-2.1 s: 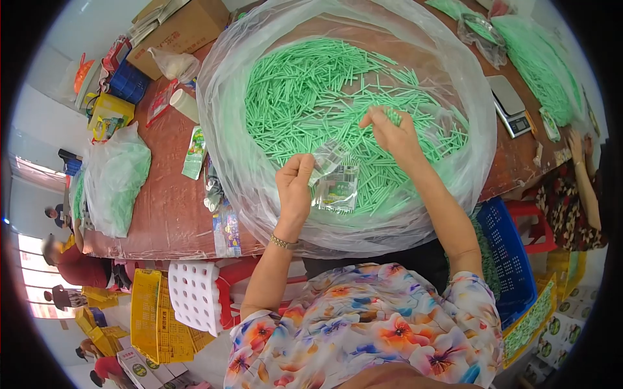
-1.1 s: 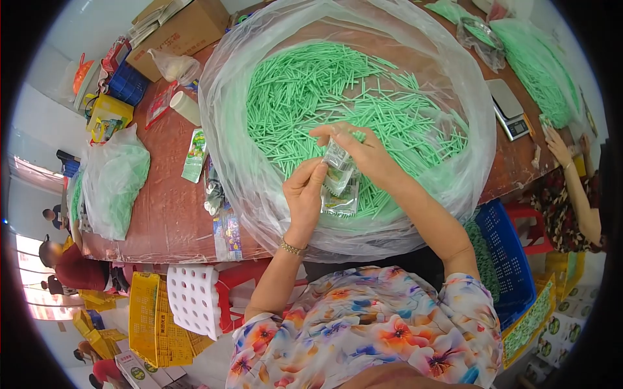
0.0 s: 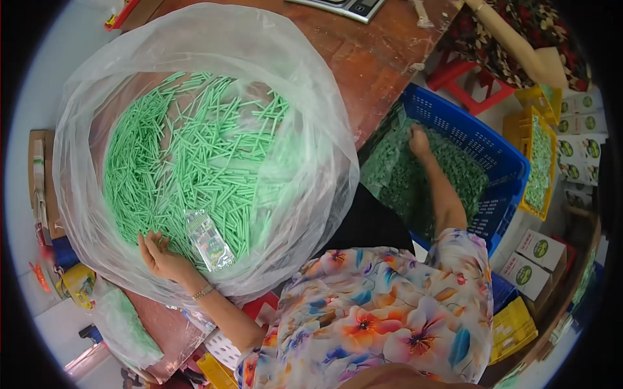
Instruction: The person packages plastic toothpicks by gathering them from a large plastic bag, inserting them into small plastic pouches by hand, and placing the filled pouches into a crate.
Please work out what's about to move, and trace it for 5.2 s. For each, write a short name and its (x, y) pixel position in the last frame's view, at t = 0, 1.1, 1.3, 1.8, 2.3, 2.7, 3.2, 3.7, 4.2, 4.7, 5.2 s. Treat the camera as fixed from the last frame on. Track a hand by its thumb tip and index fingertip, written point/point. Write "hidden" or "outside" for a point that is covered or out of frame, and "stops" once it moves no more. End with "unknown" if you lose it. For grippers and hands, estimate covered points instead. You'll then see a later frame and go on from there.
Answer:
bunch of green plastic toothpicks: hidden hidden hidden hidden hidden (175, 153) (169, 179) (166, 156) (171, 171) (167, 185) (195, 208)
left hand: (147, 239)/(141, 232) (176, 219)/(169, 213) (180, 219)/(174, 212) (186, 213)/(179, 205) (167, 205)/(142, 184) (186, 202)/(141, 193) (146, 192)/(168, 164) (186, 185)/(179, 170) (165, 206)/(124, 202) (180, 234)/(163, 226) (198, 258)/(186, 252)
right hand: (408, 131)/(409, 128) (211, 173)/(181, 162) (202, 169)/(169, 157) (194, 156)/(186, 152) (179, 179)/(174, 167) (167, 168)/(167, 151) (154, 197)/(155, 186) (145, 165)/(158, 178) (160, 185)/(165, 172) (150, 203)/(166, 187) (188, 224)/(190, 216)

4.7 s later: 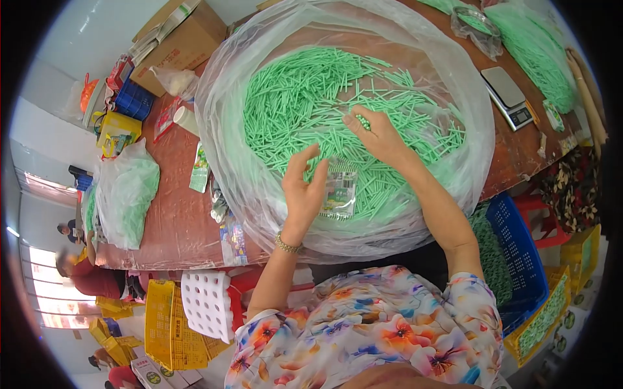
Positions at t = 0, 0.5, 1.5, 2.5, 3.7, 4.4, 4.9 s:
small clear printed pouch: (338, 190) (334, 191) (337, 188) (341, 178) (494, 235) hidden hidden
bunch of green plastic toothpicks: (363, 122) (357, 155) (355, 165) (379, 119) hidden hidden hidden
left hand: (325, 162)/(316, 145) (320, 193)/(316, 179) (326, 189)/(316, 171) (333, 177)/(333, 169) (307, 141)/(304, 126) (289, 139)/(287, 131) (324, 143)/(324, 132)
right hand: (344, 119)/(352, 123) (341, 161)/(342, 158) (349, 174)/(353, 160) (357, 113)/(338, 125) (511, 216)/(508, 214) (471, 220)/(478, 224) (494, 141)/(494, 131)

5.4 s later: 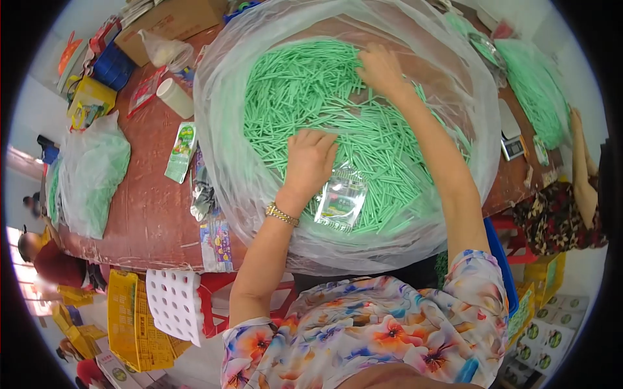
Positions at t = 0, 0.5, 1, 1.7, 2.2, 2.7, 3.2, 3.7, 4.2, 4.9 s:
small clear printed pouch: (342, 199) (342, 199) (342, 199) (342, 199) (342, 199) (342, 199) (344, 196) (348, 204) (357, 195) (358, 192)
bunch of green plastic toothpicks: hidden hidden hidden (342, 75) (365, 141) (389, 169) (385, 175) (382, 175) (426, 146) (370, 163)
left hand: (334, 147)/(335, 137) (336, 148)/(335, 141) (334, 148)/(335, 140) (322, 130)/(303, 103) (369, 153)/(338, 114) (386, 167)/(376, 153) (330, 201)/(319, 191) (343, 190)/(344, 183) (349, 191)/(348, 185) (347, 184)/(345, 173)
right hand: (360, 69)/(363, 60) (327, 44)/(326, 40) (335, 46)/(331, 40) (349, 75)/(344, 67) (350, 147)/(355, 134) (363, 161)/(371, 161) (367, 171)/(363, 178) (360, 184)/(361, 176) (409, 132)/(387, 150) (373, 179)/(373, 156)

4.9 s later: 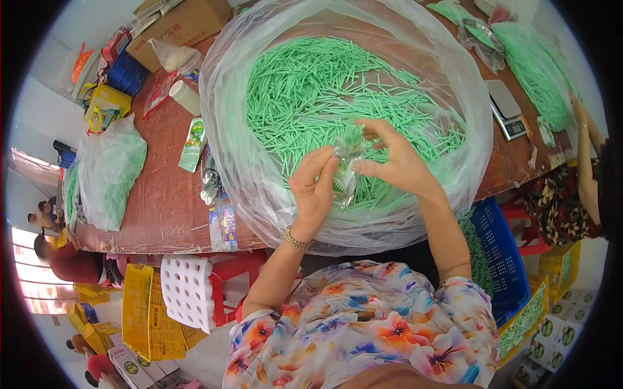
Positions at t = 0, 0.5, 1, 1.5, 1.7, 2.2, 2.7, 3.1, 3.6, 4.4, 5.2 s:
small clear printed pouch: (346, 167) (357, 136) (349, 134) (306, 111) (316, 112) (320, 112) (335, 123) (338, 126) (339, 131) (371, 137) hidden
bunch of green plastic toothpicks: (354, 139) (356, 137) (349, 135) (308, 115) (318, 117) (322, 117) (337, 126) (340, 129) (341, 133) (368, 137) hidden
few green plastic toothpicks: hidden hidden hidden hidden hidden (362, 79) (352, 70) (344, 87) (340, 110) hidden hidden
left hand: (336, 162)/(334, 151) (351, 144)/(349, 133) (350, 138)/(350, 136) (308, 113)/(312, 106) (324, 123)/(324, 115) (327, 124)/(330, 117) (338, 134)/(342, 129) (343, 136)/(346, 133) (344, 137)/(347, 130) (350, 153)/(360, 137) (292, 117)/(300, 109)
right hand: (357, 154)/(357, 134) (371, 131)/(370, 129) (359, 142)/(363, 141) (376, 97)/(375, 95) (371, 96)/(368, 93) (362, 89)/(375, 91) (349, 70)/(345, 55) (342, 88)/(342, 69) (343, 102)/(337, 96) (392, 136)/(391, 128) (467, 221)/(469, 217)

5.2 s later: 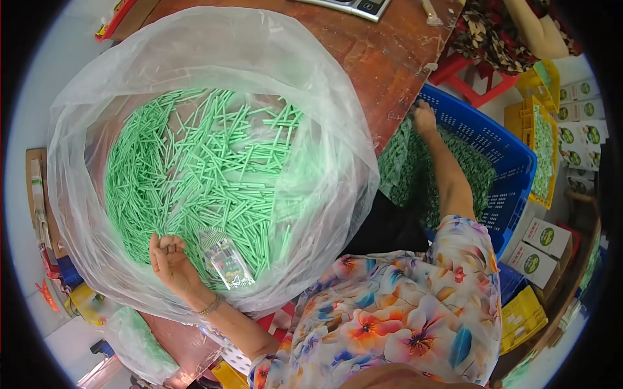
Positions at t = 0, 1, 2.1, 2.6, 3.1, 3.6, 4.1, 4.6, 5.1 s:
bunch of green plastic toothpicks: hidden hidden hidden (161, 185) (171, 188) (186, 192) (180, 185) (219, 223) (223, 224)
left hand: (154, 251)/(154, 232) (183, 220)/(174, 212) (189, 223)/(179, 219) (162, 233)/(133, 228) (203, 219)/(161, 209) (160, 206)/(186, 182) (164, 235)/(164, 211) (236, 269)/(214, 265) (204, 261)/(181, 260)
right hand: (413, 119)/(412, 114) (362, 70)/(354, 59) (148, 121)/(143, 115) (174, 181)/(168, 176) (187, 202)/(176, 186) (163, 210)/(172, 195) (160, 203)/(173, 201) (219, 244)/(220, 214) (221, 228)/(212, 220)

